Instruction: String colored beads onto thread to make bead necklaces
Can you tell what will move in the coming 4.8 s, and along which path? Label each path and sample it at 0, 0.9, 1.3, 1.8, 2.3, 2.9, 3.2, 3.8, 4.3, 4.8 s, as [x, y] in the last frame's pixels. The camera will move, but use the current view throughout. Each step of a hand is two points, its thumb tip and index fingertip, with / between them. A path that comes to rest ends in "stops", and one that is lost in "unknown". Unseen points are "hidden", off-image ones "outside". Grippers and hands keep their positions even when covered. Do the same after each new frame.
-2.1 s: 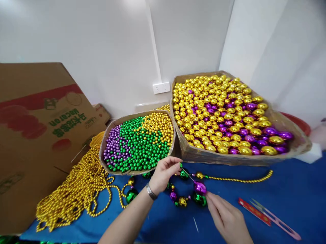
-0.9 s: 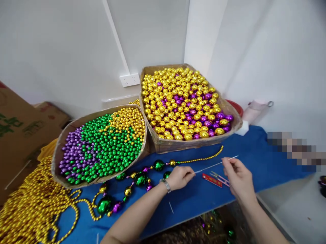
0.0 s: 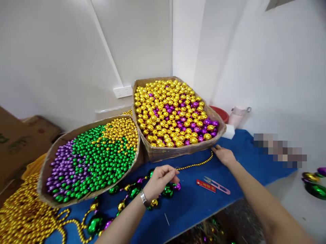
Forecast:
gold, green and purple bead necklace: [138, 190] [131, 196] [122, 207] [111, 220] [118, 220] [122, 239] outside [124, 222] [121, 226] [121, 228]
left hand: [175, 170]/[178, 173] [163, 175]/[166, 179] [155, 193]/[160, 196] [156, 193]/[156, 199] [156, 195]/[156, 197] [160, 189]/[157, 193] [154, 188]/[151, 189] [167, 209]/[167, 208] [154, 196]/[155, 198] [147, 207]/[154, 197]
right hand: [211, 152]/[212, 148] [190, 180]/[181, 170] [163, 184]/[168, 191] [153, 197]/[143, 190] [154, 189]/[155, 189] [141, 164]/[143, 168] [125, 142]/[132, 152] [76, 205]/[81, 211] [136, 191]/[133, 183] [159, 202]/[156, 199]

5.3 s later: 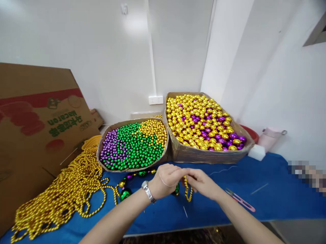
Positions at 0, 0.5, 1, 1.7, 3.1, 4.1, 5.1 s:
gold, green and purple bead necklace: [163, 183] [161, 185] [161, 186] [163, 188] [163, 181] [145, 191] [162, 192]
left hand: [180, 175]/[189, 171] [181, 176]/[187, 171] [179, 180]/[189, 174] [161, 172]/[165, 177] [174, 136]/[173, 145] [146, 129]/[145, 141] [163, 144]/[163, 152]
right hand: [184, 175]/[182, 182] [196, 178]/[189, 171] [180, 185]/[178, 191] [182, 180]/[180, 185] [180, 148]/[188, 152] [163, 138]/[173, 141] [176, 153]/[180, 160]

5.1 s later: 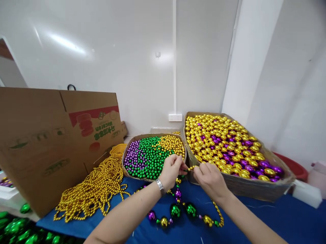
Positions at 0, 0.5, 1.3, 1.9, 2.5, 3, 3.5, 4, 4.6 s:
left hand: [184, 155]/[184, 164] [185, 156]/[186, 164] [185, 161]/[186, 169] [190, 173]/[186, 180] [189, 173]/[188, 181] [189, 182]/[190, 189] [187, 181]/[188, 185] [185, 182]/[184, 182] [183, 187]/[189, 186]
right hand: [196, 168]/[199, 176] [197, 173]/[199, 177] [196, 179]/[193, 168] [190, 176]/[188, 167] [196, 196]/[192, 193] [196, 180]/[195, 182] [194, 184]/[193, 187] [190, 184]/[189, 188] [190, 185]/[189, 191]

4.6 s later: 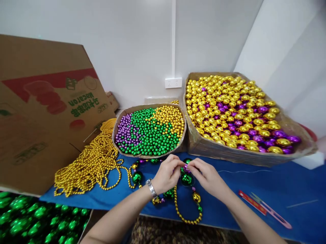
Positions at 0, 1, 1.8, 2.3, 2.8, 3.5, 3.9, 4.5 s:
left hand: [180, 168]/[187, 166] [174, 158]/[172, 163] [191, 163]/[188, 167] [189, 160]/[186, 164] [190, 165]/[189, 168] [175, 161]/[173, 164] [182, 161]/[178, 165] [190, 161]/[189, 164]
right hand: [189, 166]/[187, 171] [205, 162]/[207, 173] [192, 154]/[188, 154] [192, 169]/[186, 168] [185, 167]/[181, 167] [213, 164]/[210, 167] [205, 168]/[208, 176] [192, 180]/[188, 170]

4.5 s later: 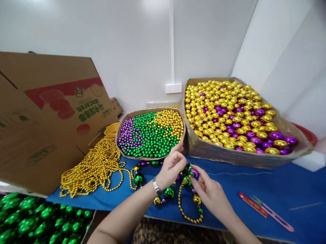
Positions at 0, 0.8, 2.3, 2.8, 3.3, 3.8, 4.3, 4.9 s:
gold, green and purple bead necklace: [174, 188] [183, 186] [186, 188] [182, 186] stops
pink thread snips: [274, 214] hidden [252, 195] [215, 180] [230, 178] [256, 195] [282, 211] [282, 211]
red lighter: [253, 205] [253, 205] [253, 205] [253, 205] [251, 202] [250, 200] [223, 177] [207, 176]
long white thread: [239, 174] [222, 171] [226, 177] [231, 174] [240, 172] [227, 177] [241, 171] [248, 171]
left hand: [187, 160]/[187, 163] [212, 176]/[214, 173] [202, 178]/[205, 167] [201, 181]/[205, 166] [201, 180]/[204, 164] [198, 175]/[201, 157] [204, 185]/[208, 161] [204, 185]/[206, 158]
right hand: [190, 179]/[187, 170] [220, 147]/[214, 152] [253, 192]/[244, 189] [215, 178]/[208, 182] [231, 178]/[222, 178] [254, 198]/[252, 194] [220, 179]/[218, 181] [207, 170]/[209, 177]

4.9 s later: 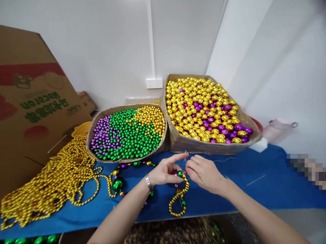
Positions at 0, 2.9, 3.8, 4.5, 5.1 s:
red lighter: [187, 172] [209, 188] stops
long white thread: [220, 161] hidden [241, 175] [208, 204] [191, 167]

